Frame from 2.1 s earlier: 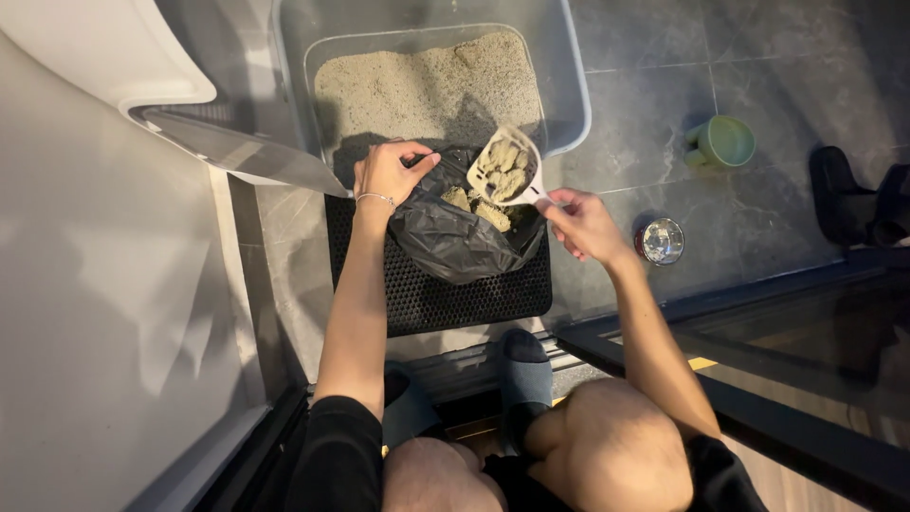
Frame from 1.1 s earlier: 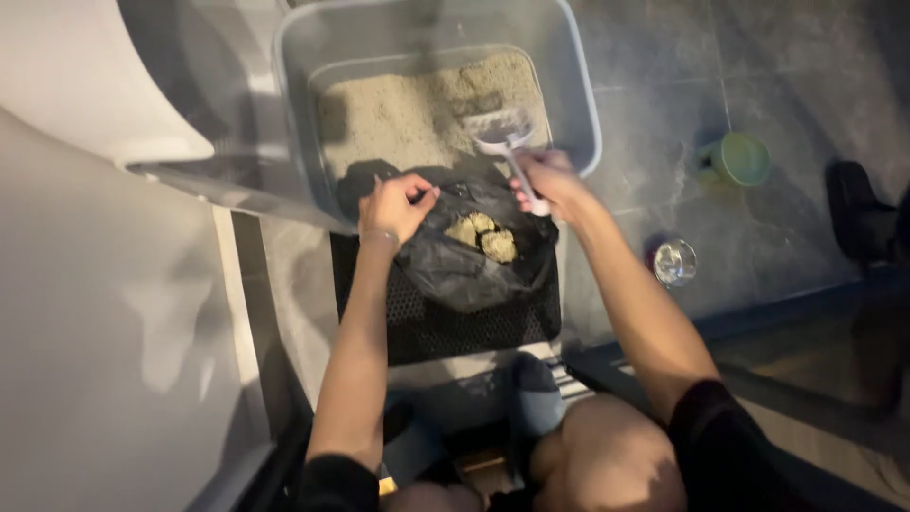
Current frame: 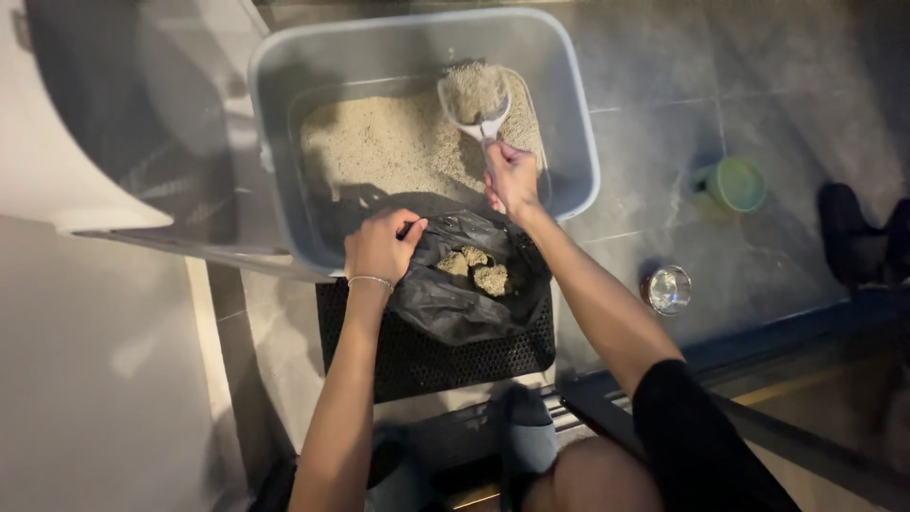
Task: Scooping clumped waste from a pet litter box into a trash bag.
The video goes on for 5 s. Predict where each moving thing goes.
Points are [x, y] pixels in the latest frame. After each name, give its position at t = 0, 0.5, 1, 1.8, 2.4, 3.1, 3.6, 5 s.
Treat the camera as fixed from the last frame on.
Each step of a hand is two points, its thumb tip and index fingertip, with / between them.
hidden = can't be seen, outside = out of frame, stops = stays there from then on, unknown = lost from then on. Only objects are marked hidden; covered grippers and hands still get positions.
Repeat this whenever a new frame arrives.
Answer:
white slotted litter scoop: [478, 105] [490, 154] [496, 265] [446, 169] [350, 166] [405, 113] [451, 141] [427, 181]
left hand: [425, 224]/[414, 221] [422, 230]/[414, 224] [423, 231]/[413, 225] [430, 249]/[418, 244] [428, 260]/[418, 249] [429, 236]/[414, 236] [428, 236]/[415, 241] [440, 254]/[427, 250]
right hand: [488, 143]/[474, 151] [513, 196]/[502, 189] [531, 315]/[535, 292] [468, 181]/[453, 185] [349, 175]/[338, 164] [424, 149]/[420, 165] [475, 183]/[469, 181] [450, 192]/[435, 195]

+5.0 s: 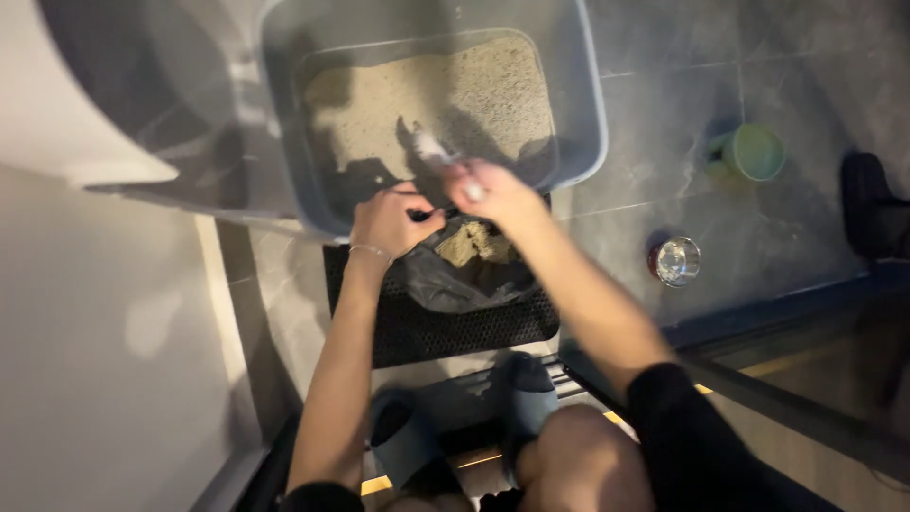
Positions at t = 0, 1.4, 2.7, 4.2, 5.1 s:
white slotted litter scoop: [431, 148] [440, 156] [490, 135] [495, 71] [503, 107]
left hand: [442, 220]/[429, 216] [432, 210]/[415, 215] [433, 214]/[415, 223] [431, 205]/[418, 213] [438, 202]/[420, 198]
right hand: [454, 160]/[438, 162] [440, 154]/[425, 149] [488, 139]/[478, 155] [490, 112]/[483, 115] [506, 147]/[502, 153]

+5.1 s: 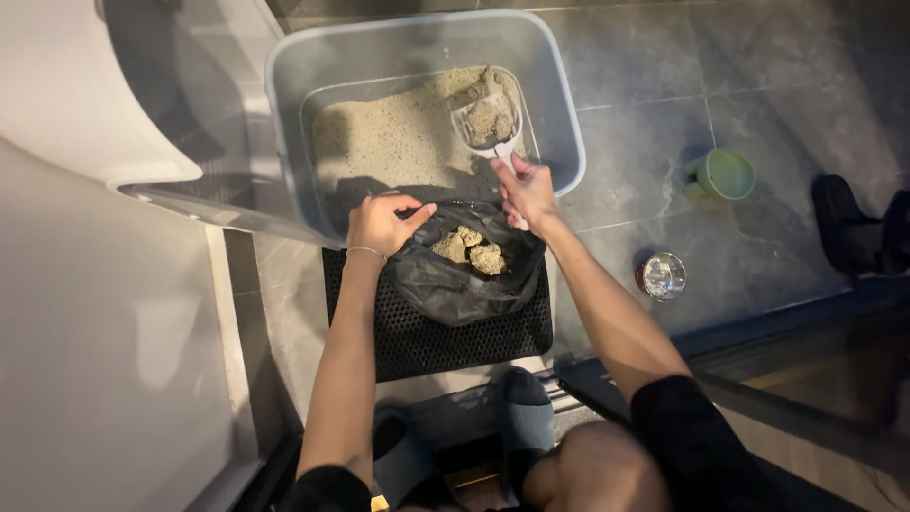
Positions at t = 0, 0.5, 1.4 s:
white slotted litter scoop: [489, 127] [491, 156] [495, 230]
right hand: [492, 161]/[489, 168] [502, 193]/[498, 186] [524, 273]/[522, 240]

